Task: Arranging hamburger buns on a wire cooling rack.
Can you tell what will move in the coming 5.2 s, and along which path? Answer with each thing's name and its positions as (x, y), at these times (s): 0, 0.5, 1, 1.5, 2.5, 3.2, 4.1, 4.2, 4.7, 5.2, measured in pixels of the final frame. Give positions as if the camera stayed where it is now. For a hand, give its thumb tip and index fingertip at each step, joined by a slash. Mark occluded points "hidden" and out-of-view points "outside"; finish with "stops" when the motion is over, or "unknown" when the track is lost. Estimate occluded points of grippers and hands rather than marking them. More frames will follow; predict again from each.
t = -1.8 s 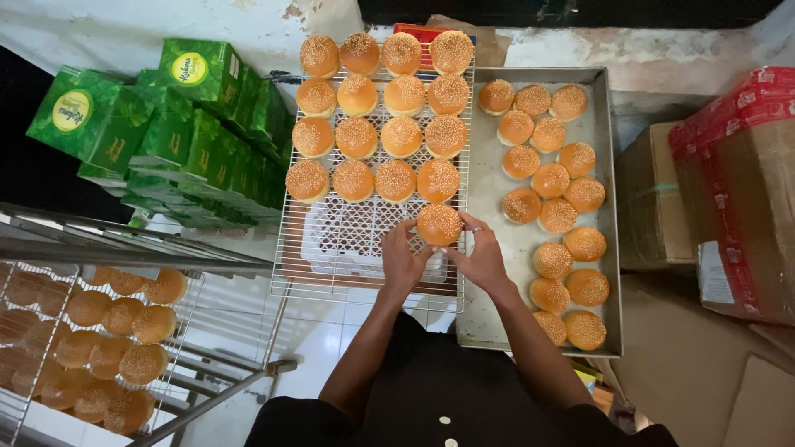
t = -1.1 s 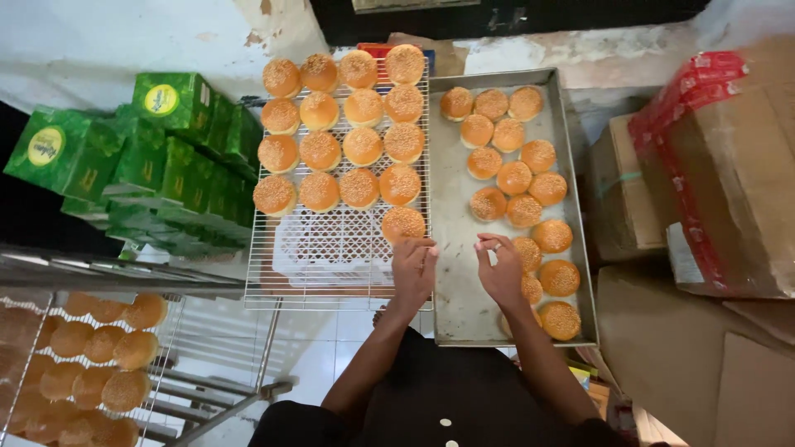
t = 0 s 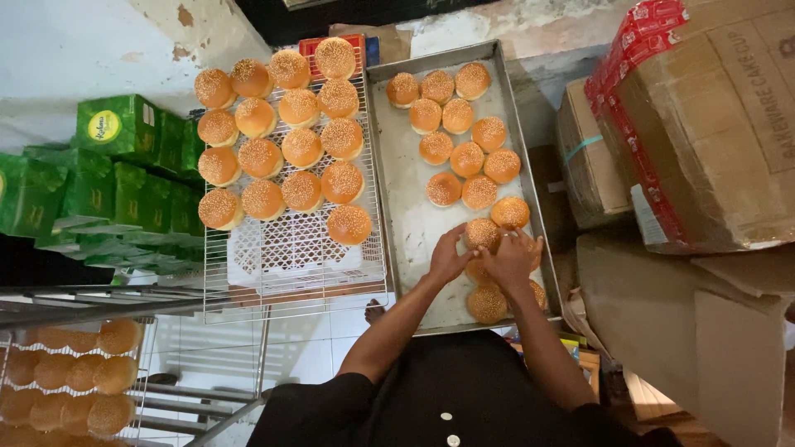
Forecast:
sesame hamburger bun: (481, 233) (480, 234) (478, 233) (445, 213) (304, 240) (305, 238) (306, 234) stops
left hand: (478, 253)/(464, 223) (476, 248)/(465, 220) (473, 249)/(462, 221) (445, 244)/(424, 201) (304, 264)/(272, 233) (301, 263)/(277, 231) (306, 258)/(275, 226) (305, 260)/(272, 228) (345, 255)/(322, 232) (442, 283)/(438, 254)
right hand: (480, 248)/(500, 229) (477, 247)/(502, 227) (478, 247)/(498, 226) (445, 247)/(469, 197) (311, 264)/(313, 226) (306, 261)/(304, 227) (316, 257)/(323, 229) (323, 254)/(329, 226) (398, 240)/(412, 215) (476, 258)/(493, 242)

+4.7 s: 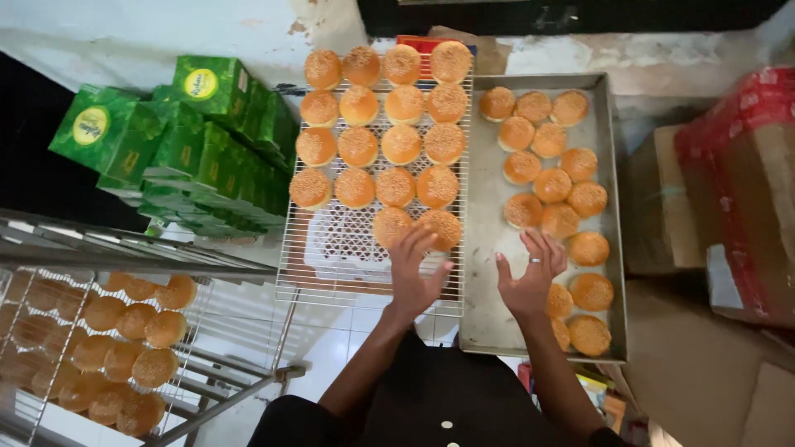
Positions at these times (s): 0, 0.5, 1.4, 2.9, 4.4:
sesame hamburger bun: (558, 300) (558, 300) (547, 295) (365, 246) (341, 235)
left hand: (451, 262)/(434, 236) (529, 307)/(532, 278) (534, 301)/(530, 278) (367, 274)/(338, 242) (338, 254)/(312, 233)
right hand: (498, 256)/(523, 235) (564, 289)/(586, 276) (542, 307)/(569, 292) (370, 274)/(383, 234) (363, 253)/(361, 235)

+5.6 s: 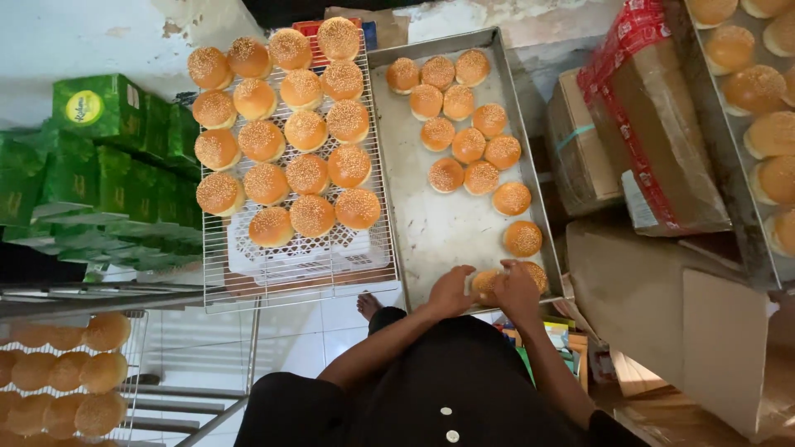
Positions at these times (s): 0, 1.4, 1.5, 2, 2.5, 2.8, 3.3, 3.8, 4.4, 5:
sesame hamburger bun: (486, 287) (467, 241) (469, 232) (425, 224) (305, 241) (232, 258) (226, 245) (217, 242) stops
left hand: (481, 295)/(473, 269) (458, 271)/(446, 236) (460, 265)/(445, 226) (421, 255)/(394, 218) (303, 271)/(267, 248) (247, 281)/(195, 261) (238, 261)/(191, 244) (239, 259)/(175, 242) (322, 274)/(284, 238) (470, 271)/(455, 237)
right hand: (501, 274)/(504, 262) (472, 264)/(482, 233) (474, 255)/(485, 222) (430, 249)/(446, 212) (315, 268)/(320, 228) (249, 281)/(243, 247) (244, 282)/(243, 241) (254, 281)/(253, 247) (376, 254)/(373, 238) (504, 251)/(506, 247)

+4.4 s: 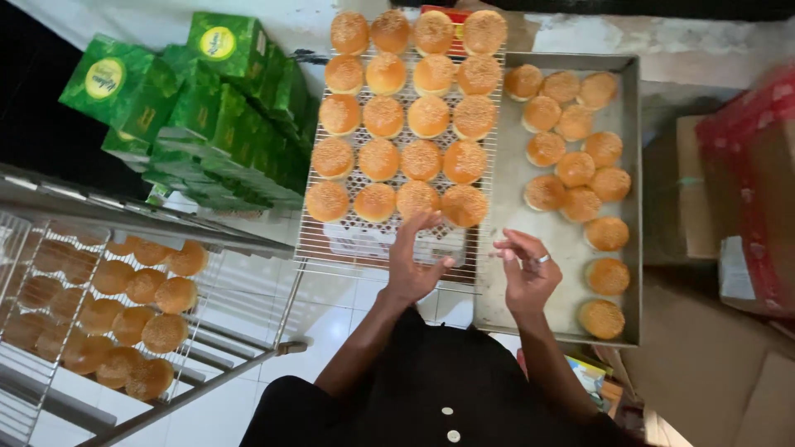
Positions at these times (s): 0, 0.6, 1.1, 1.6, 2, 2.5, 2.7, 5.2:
sesame hamburger bun: (601, 319) (601, 319) (603, 304) (598, 307) (594, 288) (540, 245) (496, 243) (455, 240)
left hand: (452, 257)/(428, 213) (577, 290)/(569, 252) (596, 318)/(587, 283) (581, 315)/(586, 292) (584, 309)/(578, 273) (547, 277)/(519, 240) (503, 271)/(474, 242) unknown
right hand: (507, 251)/(511, 235) (611, 279)/(610, 274) (597, 315)/(628, 307) (600, 327)/(624, 293) (589, 311)/(617, 273) (542, 276)/(569, 232) (500, 271)/(523, 229) (597, 281)/(641, 276)

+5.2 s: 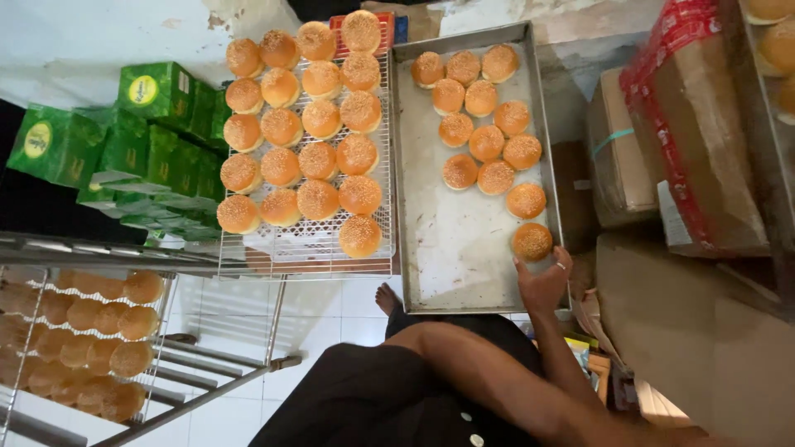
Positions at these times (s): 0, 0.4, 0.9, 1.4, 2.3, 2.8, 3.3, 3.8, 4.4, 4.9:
sesame hamburger bun: (532, 241) (536, 236) (529, 235) (527, 233) (416, 233) (324, 245) (317, 251) (322, 250) (319, 249) (316, 246)
right hand: (517, 258)/(558, 246) (524, 259)/(548, 247) (519, 250)/(546, 239) (516, 247)/(545, 237) (406, 264)/(436, 238) (319, 274)/(332, 248) (297, 273)/(309, 246) (302, 271)/(315, 246) (306, 274)/(321, 244) (345, 262)/(372, 231)

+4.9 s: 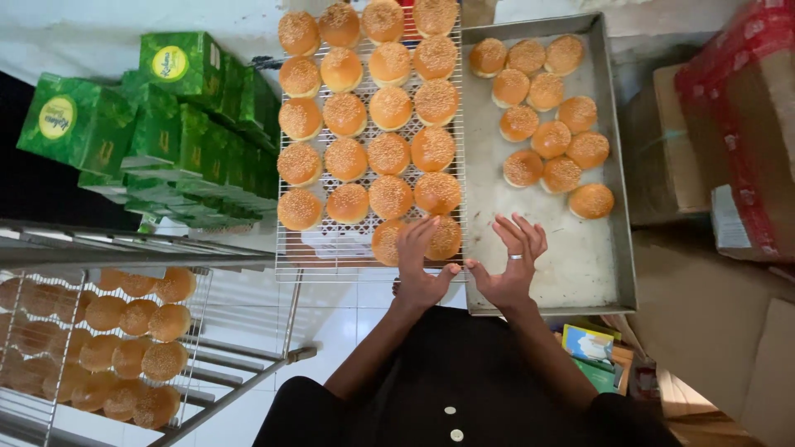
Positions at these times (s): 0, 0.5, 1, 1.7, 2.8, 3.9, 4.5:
sesame hamburger bun: (591, 201) (591, 201) (591, 201) (588, 187) (544, 209) (333, 237) (340, 238)
left hand: (463, 264)/(436, 222) (548, 262)/(536, 226) (587, 218)/(574, 195) (582, 204)/(568, 179) (544, 240)/(520, 201) (338, 260)/(307, 237) (345, 261)/(318, 237)
right hand: (462, 258)/(496, 225) (551, 241)/(586, 220) (582, 224)/(624, 204) (578, 205)/(616, 183) (536, 238)/(576, 209) (336, 263)/(350, 231) (348, 260)/(355, 235)

